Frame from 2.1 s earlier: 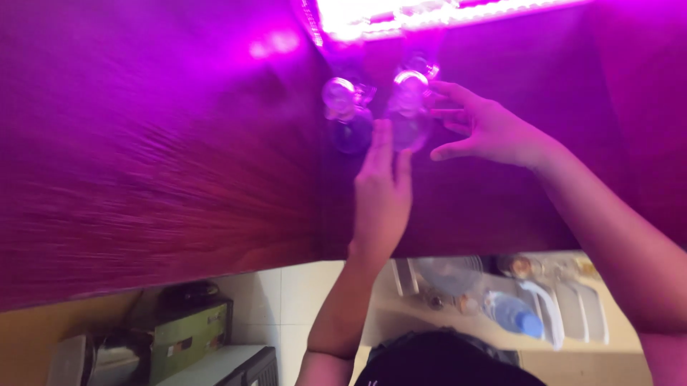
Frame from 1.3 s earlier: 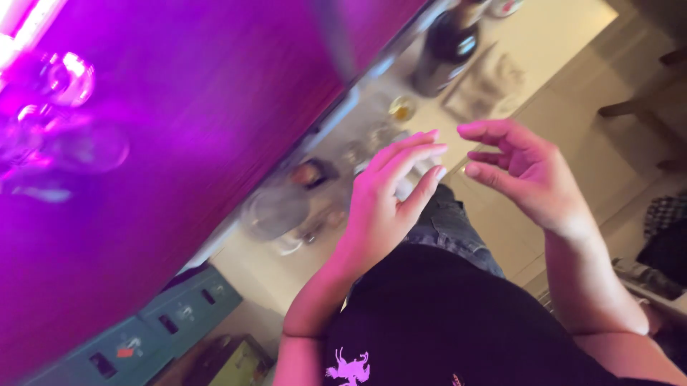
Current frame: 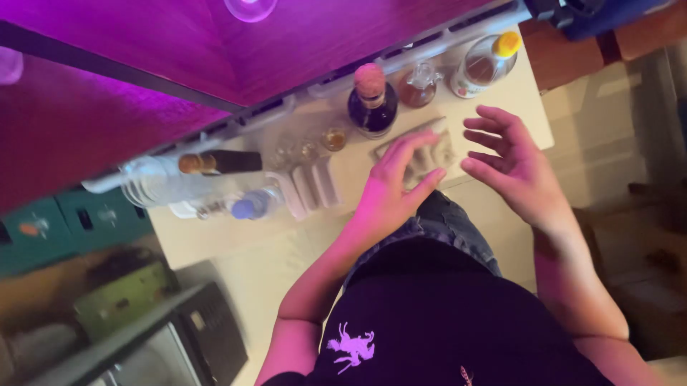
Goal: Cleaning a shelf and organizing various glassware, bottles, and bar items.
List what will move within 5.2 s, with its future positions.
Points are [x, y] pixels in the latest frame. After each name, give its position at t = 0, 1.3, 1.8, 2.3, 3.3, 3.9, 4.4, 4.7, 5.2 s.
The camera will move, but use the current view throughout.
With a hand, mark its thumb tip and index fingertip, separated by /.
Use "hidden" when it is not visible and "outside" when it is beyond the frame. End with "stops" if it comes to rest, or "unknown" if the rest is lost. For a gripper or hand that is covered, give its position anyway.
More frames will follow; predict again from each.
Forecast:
glass cruet with reddish liquid: [419, 85] [373, 140] [369, 186] [239, 262] [80, 218] [57, 143] [37, 25] [37, 15] [45, 11]
left hand: [441, 174]/[433, 136] [388, 150]/[371, 124] [385, 185]/[355, 162] [270, 271]/[210, 242] [140, 246]/[42, 197] [103, 185]/[27, 110] [93, 74]/outside [84, 73]/outside [78, 70]/outside
right hand: [468, 166]/[477, 115] [399, 143]/[396, 130] [399, 166]/[399, 152] [284, 222]/[273, 211] [117, 190]/[118, 170] [65, 115]/[64, 96] outside outside outside

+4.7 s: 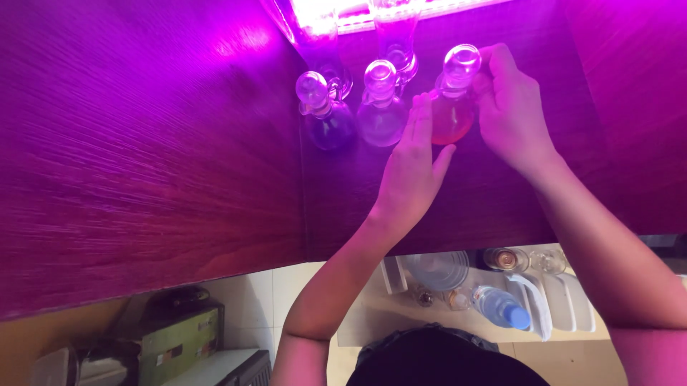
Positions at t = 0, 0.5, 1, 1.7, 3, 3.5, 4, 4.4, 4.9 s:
glass cruet with reddish liquid: [452, 105] [447, 103] [486, 101] stops
large dark wine bottle with cork: [653, 254] [653, 254] [653, 254] [653, 254] [628, 249] [624, 252] outside outside outside
left hand: [453, 148]/[421, 91] [447, 145]/[419, 91] [491, 297]/[491, 257] [667, 384]/[664, 327] [650, 281]/[600, 231] [641, 282]/[598, 238] outside/[675, 283] outside outside/[685, 167]
right hand: [476, 74]/[475, 62] [474, 69]/[476, 57] [518, 283]/[524, 247] [684, 362]/outside [610, 284]/[606, 252] [598, 279]/[596, 264] [650, 335]/[639, 281] [679, 375]/[671, 297] [622, 271]/[653, 207]

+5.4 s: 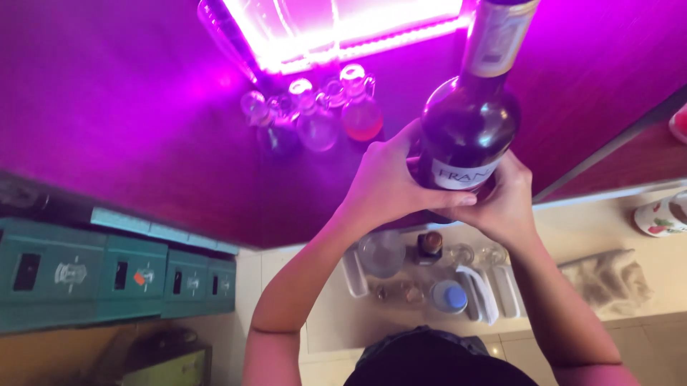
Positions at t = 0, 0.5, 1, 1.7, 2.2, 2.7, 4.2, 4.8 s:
large dark wine bottle with cork: [470, 123] [452, 90] [439, 51] [440, 12] [436, 27] hidden hidden hidden
left hand: [469, 203]/[444, 115] [455, 153]/[432, 86] [442, 105]/[412, 54] [447, 64]/[402, 8] [450, 70]/[404, 17] [433, 207]/[409, 155] [449, 332]/[413, 293] [455, 306]/[438, 277]
right hand: [433, 199]/[459, 146] [426, 158]/[458, 102] [412, 111]/[445, 59] [444, 50]/[456, 17] [425, 70]/[442, 35] [498, 229]/[498, 185] [507, 307]/[514, 268] [452, 305]/[453, 283]

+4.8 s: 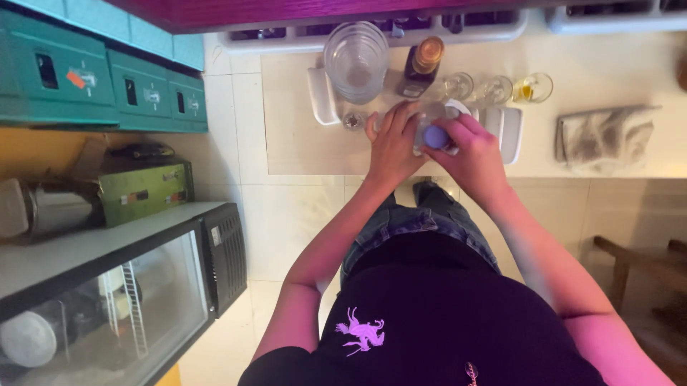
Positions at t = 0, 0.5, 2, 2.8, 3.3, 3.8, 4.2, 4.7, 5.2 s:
plastic water bottle with blue cap: [434, 130] [423, 179] outside outside stops
left hand: [428, 152]/[419, 115] [439, 193]/[419, 140] outside outside [342, 132]/[318, 99] [257, 84]/[202, 67] [291, 112]/[251, 85] [416, 132]/[395, 83] [424, 115]/[379, 78]
right hand: [424, 150]/[434, 123] [428, 193]/[435, 144] outside outside [400, 134]/[435, 45] [427, 161]/[453, 97] [354, 148]/[365, 80] [427, 119]/[456, 64] [421, 103]/[436, 52]

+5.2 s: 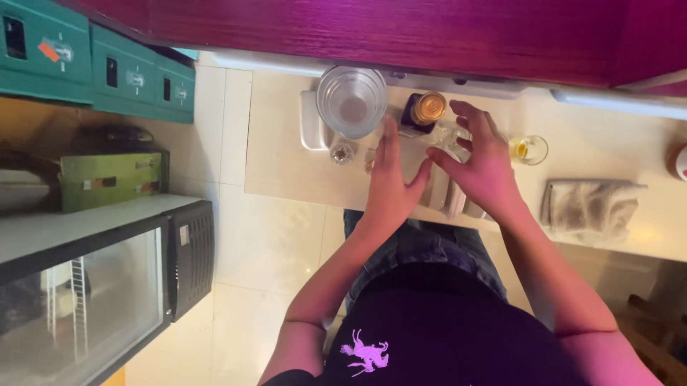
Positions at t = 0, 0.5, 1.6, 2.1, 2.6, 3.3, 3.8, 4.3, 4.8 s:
small dark square bottle with gold cap: [423, 113] [423, 116] [488, 0] outside outside outside outside outside outside
left hand: [429, 164]/[388, 118] [422, 158]/[393, 113] [406, 204]/[274, 2] outside outside outside unknown
right hand: [429, 153]/[453, 103] [416, 145]/[428, 106] [407, 123]/[449, 3] outside outside outside outside [506, 217]/[680, 93] [528, 340]/[648, 288]

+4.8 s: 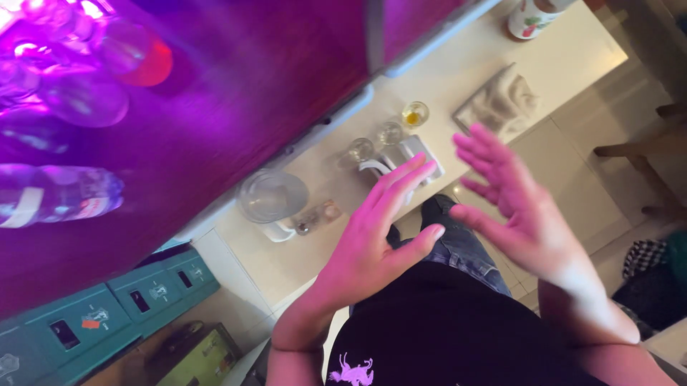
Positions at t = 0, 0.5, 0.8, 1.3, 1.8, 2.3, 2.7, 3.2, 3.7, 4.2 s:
Heinz vinegar bottle with yellow cap: [535, 16] [535, 16] [535, 16] [570, 49] [571, 55] [522, 107] [449, 176] [336, 123] outside outside
left hand: [437, 233]/[428, 164] [546, 125]/[527, 76] [576, 96]/[543, 50] [578, 81]/[540, 39] [573, 77]/[541, 44] [545, 134]/[485, 97] [490, 202]/[404, 171] [374, 178]/[286, 119] [330, 57]/outside outside
right hand: [454, 215]/[475, 125] [576, 127]/[603, 58] [598, 96]/[622, 36] [585, 84]/[603, 19] [582, 77]/[580, 27] [545, 135]/[516, 82] [482, 203]/[444, 156] [368, 176]/[346, 126] [323, 48]/outside outside

